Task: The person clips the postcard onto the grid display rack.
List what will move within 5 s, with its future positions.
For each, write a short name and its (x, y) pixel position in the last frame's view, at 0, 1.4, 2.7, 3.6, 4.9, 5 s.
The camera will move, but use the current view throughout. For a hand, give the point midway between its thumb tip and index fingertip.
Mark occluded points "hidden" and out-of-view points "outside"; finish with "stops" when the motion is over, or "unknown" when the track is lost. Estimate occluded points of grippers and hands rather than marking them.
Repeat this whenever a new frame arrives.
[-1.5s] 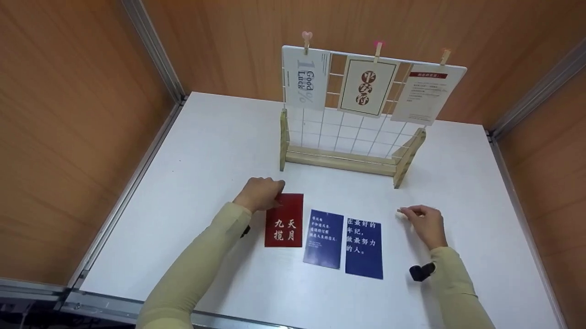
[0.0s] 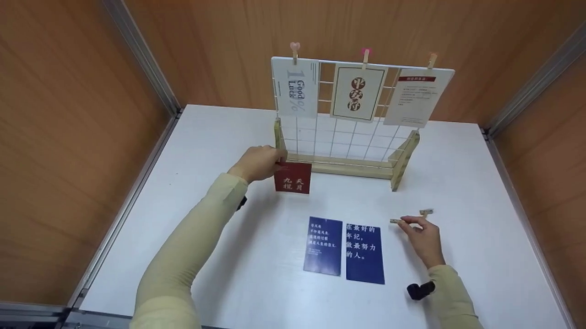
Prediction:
red postcard: (293, 177) (297, 153) (299, 144) stops
clothespin with yellow decoration: (396, 221) (401, 233) (351, 204) (314, 142) hidden hidden
left hand: (280, 167) (283, 140) (283, 129) stops
right hand: (396, 221) (400, 233) (346, 205) (308, 143) (301, 131) (301, 131)

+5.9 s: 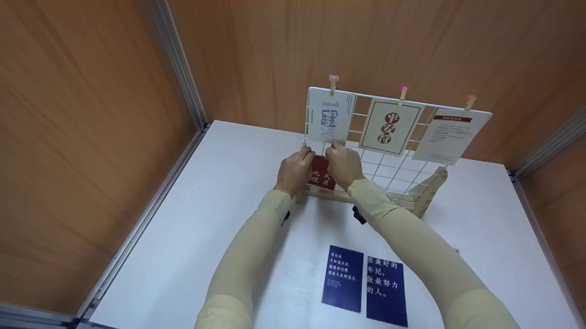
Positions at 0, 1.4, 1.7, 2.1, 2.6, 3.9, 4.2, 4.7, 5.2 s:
red postcard: (321, 173) (326, 171) (330, 171) (332, 173) (333, 174) stops
left hand: (308, 156) (308, 156) (308, 155) (308, 155) (308, 154) (323, 187) (334, 217) (340, 253) (338, 258)
right hand: (326, 157) (326, 157) (332, 176) (355, 194) (387, 221) (457, 243) (453, 249) (451, 251) (453, 254)

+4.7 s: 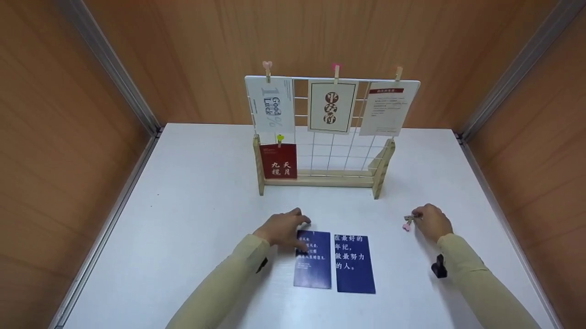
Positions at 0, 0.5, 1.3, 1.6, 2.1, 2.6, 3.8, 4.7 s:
blue postcard with small text: (313, 260) (313, 258) (316, 252) (316, 243) (315, 217) (319, 196) (324, 157) (323, 159)
clothespin with gray decoration: (410, 217) (411, 216) (416, 211) (415, 213) (412, 209) (409, 209) (403, 209) (361, 174)
left hand: (306, 236) (305, 242) (301, 232) (303, 222) (305, 198) (308, 181) (307, 146) (307, 146)
right hand: (410, 217) (411, 219) (415, 211) (415, 208) (410, 208) (405, 209) (400, 208) (352, 175)

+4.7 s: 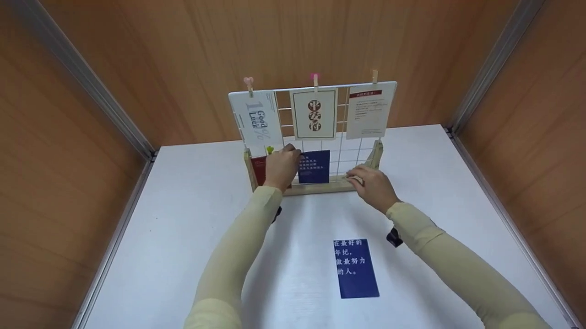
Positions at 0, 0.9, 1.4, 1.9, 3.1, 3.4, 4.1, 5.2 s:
clothespin with gray decoration: (352, 177) hidden hidden hidden (313, 149) stops
left hand: (297, 155) (296, 155) (296, 155) (296, 155) (298, 152) (297, 151) (320, 178) (343, 237)
right hand: (343, 179) (313, 150) (315, 151) (310, 149) (328, 162) (339, 163) (375, 169) (400, 222)

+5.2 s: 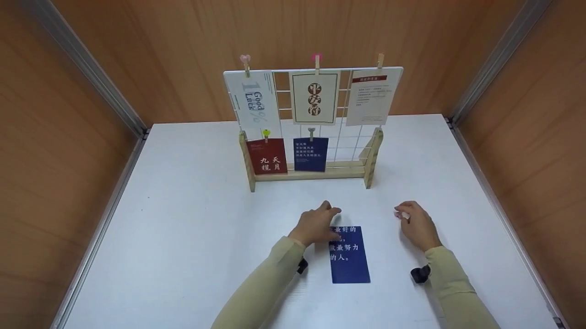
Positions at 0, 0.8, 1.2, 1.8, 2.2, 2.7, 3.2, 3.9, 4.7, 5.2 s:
blue postcard with large text: (349, 254) (349, 255) (348, 255) (348, 252) (352, 233) (353, 203) (355, 181) (358, 150) stops
clothespin with pink decoration: (398, 215) (402, 215) (401, 217) (392, 225) (392, 227) (388, 233) (388, 227) (385, 230) (377, 206) (369, 152)
left hand: (336, 223) (333, 236) (334, 236) (335, 231) (337, 212) (340, 183) (342, 170) (340, 141) stops
right hand: (395, 211) (397, 212) (399, 214) (390, 223) (390, 226) (386, 232) (385, 226) (381, 229) (374, 204) (363, 152)

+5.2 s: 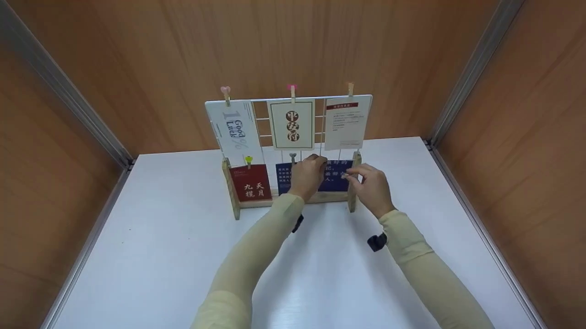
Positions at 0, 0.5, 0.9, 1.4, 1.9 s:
right hand: (342, 175) (332, 159) (335, 159) (335, 160) (329, 157)

